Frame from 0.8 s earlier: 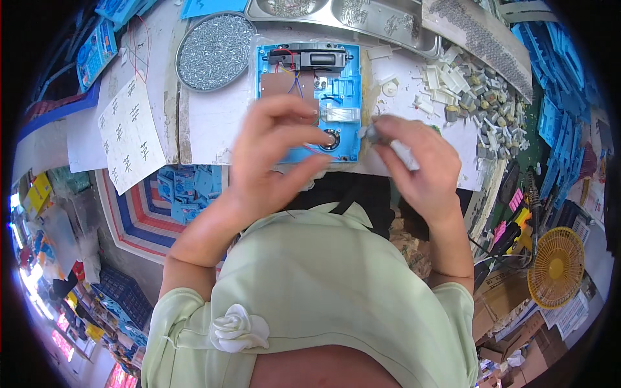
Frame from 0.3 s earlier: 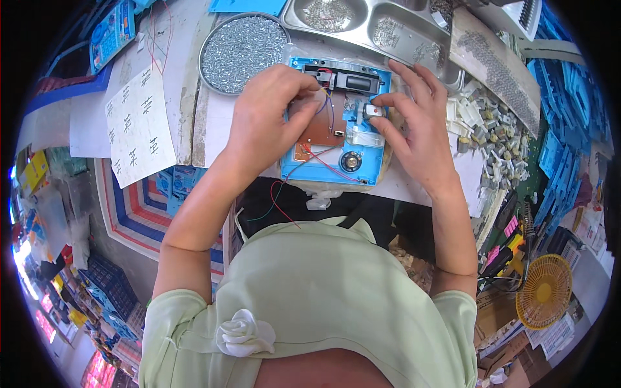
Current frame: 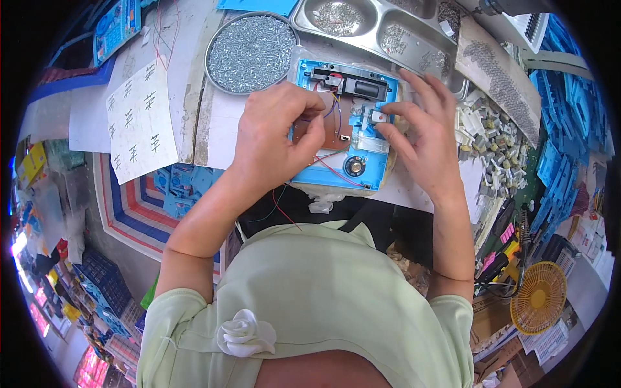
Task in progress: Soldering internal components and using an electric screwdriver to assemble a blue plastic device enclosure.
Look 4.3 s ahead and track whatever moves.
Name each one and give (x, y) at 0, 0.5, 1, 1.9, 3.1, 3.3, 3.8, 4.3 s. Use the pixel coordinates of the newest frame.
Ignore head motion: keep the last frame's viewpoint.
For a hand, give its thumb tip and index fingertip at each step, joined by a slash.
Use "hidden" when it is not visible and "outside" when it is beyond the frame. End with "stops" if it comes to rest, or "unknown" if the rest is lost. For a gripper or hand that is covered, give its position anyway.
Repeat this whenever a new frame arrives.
black-handled soldering iron: (524, 247) (524, 247) (524, 247) (524, 247) (444, 190) (435, 179) (429, 171) (428, 173)
thin blue and yellow wires: (336, 106) (331, 114) (356, 109) (369, 109) (377, 113) (378, 113) (378, 114) hidden
left hand: (315, 119)/(318, 110) (317, 120)/(316, 112) (332, 125)/(336, 106) (362, 112)/(365, 105) (367, 118)/(374, 109) stops
right hand: (387, 124)/(393, 112) (351, 110)/(341, 100) (377, 115)/(383, 111) (498, 207)/(500, 210) (427, 196)/(443, 183) (413, 184)/(432, 173) (407, 177)/(425, 167) (408, 181)/(425, 171)

